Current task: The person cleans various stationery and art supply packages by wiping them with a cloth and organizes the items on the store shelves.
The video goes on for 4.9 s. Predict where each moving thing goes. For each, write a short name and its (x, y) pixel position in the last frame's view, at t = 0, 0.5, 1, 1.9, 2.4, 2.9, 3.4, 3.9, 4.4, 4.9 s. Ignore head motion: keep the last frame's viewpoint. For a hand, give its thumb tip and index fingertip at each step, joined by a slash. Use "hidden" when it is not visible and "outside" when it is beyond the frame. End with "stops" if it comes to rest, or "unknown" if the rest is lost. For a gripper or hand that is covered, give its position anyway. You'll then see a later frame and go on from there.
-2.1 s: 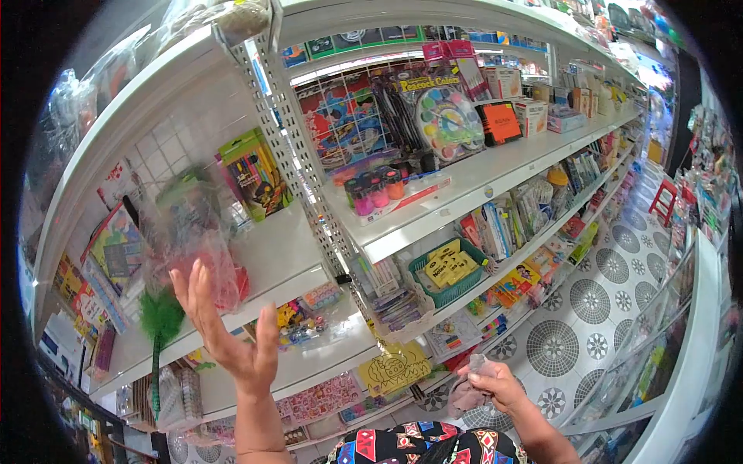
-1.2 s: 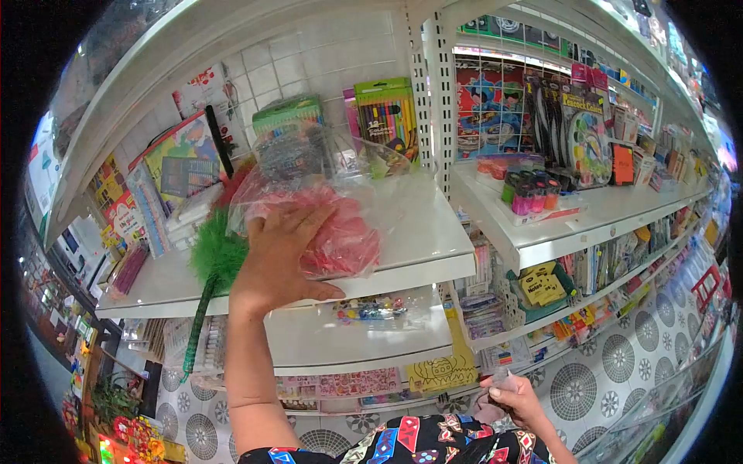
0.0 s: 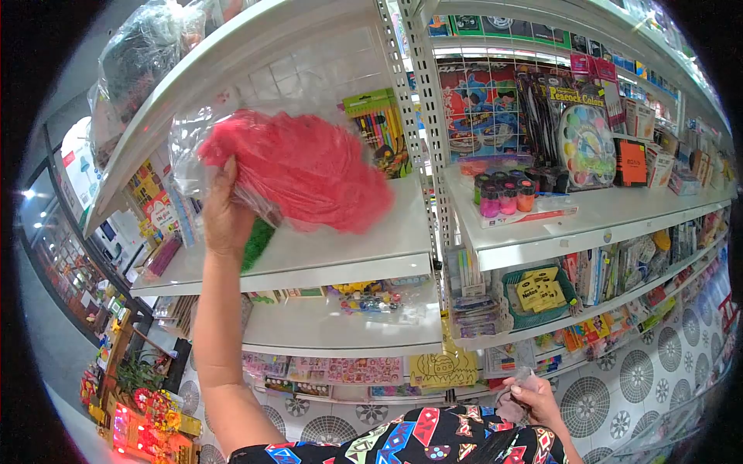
clear plastic bag of red fabric: (296, 168) (333, 203) (340, 205) (333, 205) stops
pack of black-lidded paint jars: (520, 193) (520, 193) (520, 193) (523, 192) (522, 198) (508, 200) (522, 194) (501, 204) (524, 191) (527, 190)
grayish-pink wiping cloth: (514, 397) (519, 388) (565, 375) (588, 238) (578, 144) (507, 181) (547, 162) (498, 178) (600, 190) (473, 248)
left hand: (238, 168)/(248, 144) (274, 198)/(279, 196) (342, 229)/(329, 183) (501, 220)/(489, 174) (509, 229)/(486, 180) (504, 230)/(488, 196) (508, 228)/(487, 195) (505, 229)/(489, 198) (511, 202)/(495, 186) (515, 200)/(500, 187)
right hand: (513, 390)/(509, 382) (517, 383)/(513, 374) (558, 386)/(557, 357) unknown

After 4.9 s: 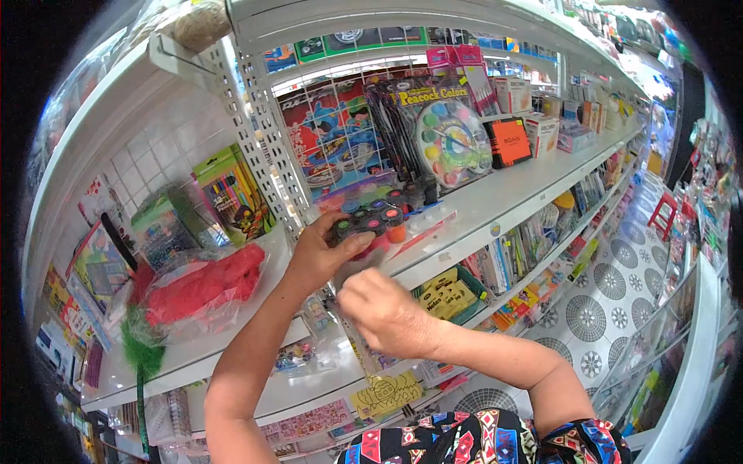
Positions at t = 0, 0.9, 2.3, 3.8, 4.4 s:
pack of black-lidded paint jars: (387, 217) (402, 229) (518, 282) (536, 326) (522, 338)
grayish-pink wiping cloth: (337, 304) (496, 213) (552, 352) (565, 319) (579, 311)
left hand: (369, 238)/(355, 224) (375, 267)/(357, 224) (470, 321)/(417, 221) (537, 292)/(542, 294) (525, 304)/(530, 307)
right hand: (364, 318)/(354, 307) (494, 216)/(491, 204) (567, 330)/(556, 290) (564, 309)/(559, 290) (589, 307)/(578, 291)

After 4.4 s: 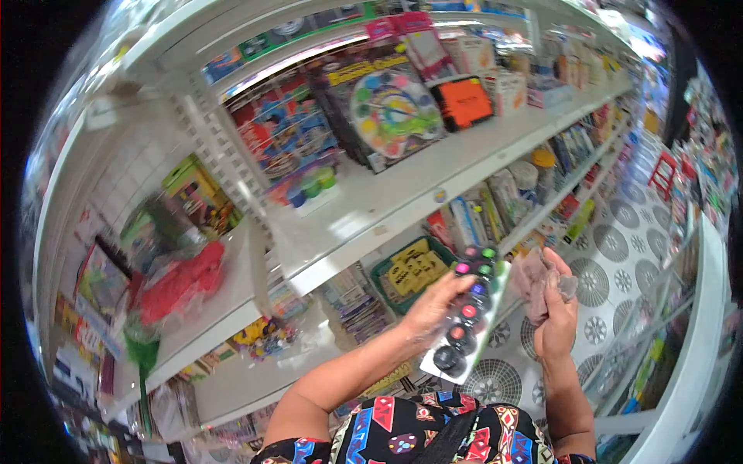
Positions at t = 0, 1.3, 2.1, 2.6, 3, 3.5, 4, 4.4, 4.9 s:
pack of black-lidded paint jars: (467, 313) (298, 242) (433, 172) (433, 155) (434, 151) stops
colorful paint pot set on white tray: (304, 186) (304, 186) (304, 186) (304, 186) (308, 184) (311, 198) (307, 219) (302, 217) (313, 201)
grayish-pink wiping cloth: (537, 282) (450, 328) (450, 206) (446, 176) (473, 193) (414, 174) (302, 175) (271, 235) (268, 233)
left hand: (469, 275)/(481, 277) (269, 193)/(297, 203) (448, 132)/(449, 141) (328, 116)/(317, 120) (306, 207)/(276, 165) (314, 230)/(274, 206) (305, 259)/(275, 223) (303, 253)/(266, 217) (302, 252)/(289, 230)
right hand: (549, 277)/(536, 258) (447, 323)/(433, 274) (444, 207)/(440, 151) (441, 192)/(436, 136) (454, 198)/(450, 135) (414, 157)/(411, 141) (287, 194)/(299, 181) (269, 236)/(265, 222) (273, 224)/(271, 215)

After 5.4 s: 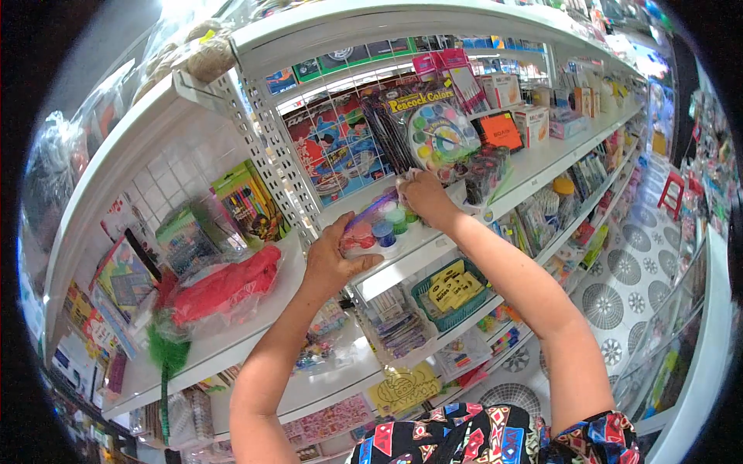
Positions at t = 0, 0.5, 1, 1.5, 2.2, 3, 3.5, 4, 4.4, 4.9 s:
colorful paint pot set on white tray: (377, 225) (379, 220) (382, 222) (333, 212) (293, 210) (320, 193) (351, 175) (283, 210) (393, 223) (416, 224)
grayish-pink wiping cloth: (406, 181) (383, 243) (436, 212) (404, 210) (358, 239) (361, 276) (350, 208) (414, 300) (498, 307) (531, 304)
left hand: (382, 262)/(349, 215) (354, 261)/(352, 217) (412, 237)/(387, 185) (328, 193)/(339, 192) (268, 191)/(290, 184) (286, 178)/(306, 170) (332, 163)/(366, 172) (276, 172)/(294, 176) (412, 228)/(404, 181) (442, 238)/(418, 185)
right hand: (395, 183)/(398, 186) (388, 280)/(374, 254) (438, 220)/(433, 206) (404, 225)/(401, 220) (360, 255)/(343, 241) (351, 262)/(346, 247) (372, 252)/(344, 219) (443, 333)/(416, 324) (520, 351)/(499, 335) (539, 327)/(532, 311)

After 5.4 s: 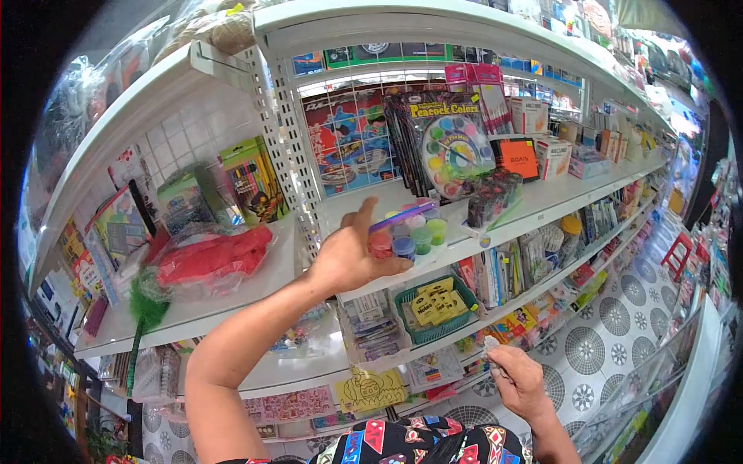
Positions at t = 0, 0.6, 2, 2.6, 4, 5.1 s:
clear plastic bag of red fabric: (215, 258) (215, 258) (215, 258) (213, 259) (204, 251) (289, 166)
colorful paint pot set on white tray: (406, 233) (393, 240) (366, 195) stops
grayish-pink wiping cloth: (493, 353) (406, 197) (565, 350) (517, 344) (257, 274) (404, 220)
left hand: (405, 270)/(367, 195) (407, 270)/(337, 204) (365, 212)/(337, 181) (172, 278)/(180, 278) (172, 256)/(176, 254) (280, 203)/(254, 162)
right hand: (495, 371)/(494, 354) (406, 201)/(403, 192) (579, 336)/(573, 327) (521, 327)/(515, 315) (253, 297)/(241, 274) (393, 225)/(397, 211)

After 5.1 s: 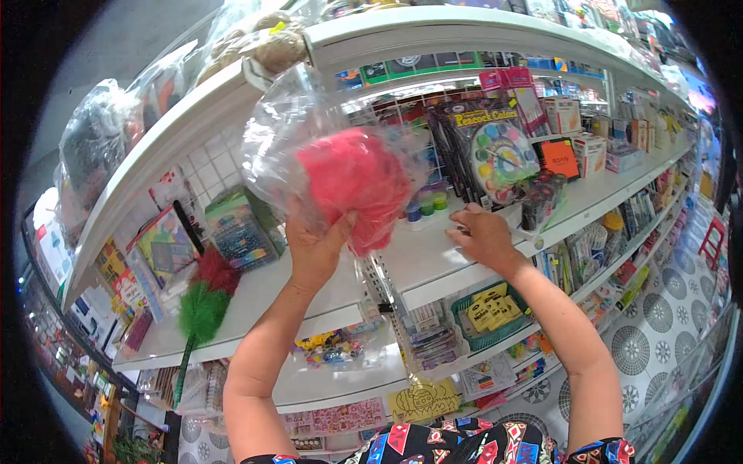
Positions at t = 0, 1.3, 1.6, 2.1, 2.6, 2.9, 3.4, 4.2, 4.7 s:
clear plastic bag of red fabric: (348, 180) (393, 148) (396, 149) (397, 148) (393, 150) (393, 150) (395, 151) (389, 131) (389, 131)
grayish-pink wiping cloth: (462, 227) (464, 224) (465, 224) (464, 224) (463, 225) (464, 225) (463, 224) (473, 220) (479, 232)
left hand: (349, 215)/(318, 176) (379, 144)/(379, 147) (379, 142)/(384, 148) (382, 140)/(348, 132) (404, 152)/(356, 124) (403, 157)/(352, 127) (401, 160)/(358, 133) (460, 154)/(451, 111) (425, 243)/(442, 212)
right hand: (453, 233)/(455, 219) (454, 231)/(459, 225) (453, 230)/(459, 218) (452, 231)/(458, 211) (452, 231)/(458, 214) (452, 231)/(459, 216) (452, 231)/(459, 218) (459, 224)/(471, 216) (468, 231)/(474, 209)

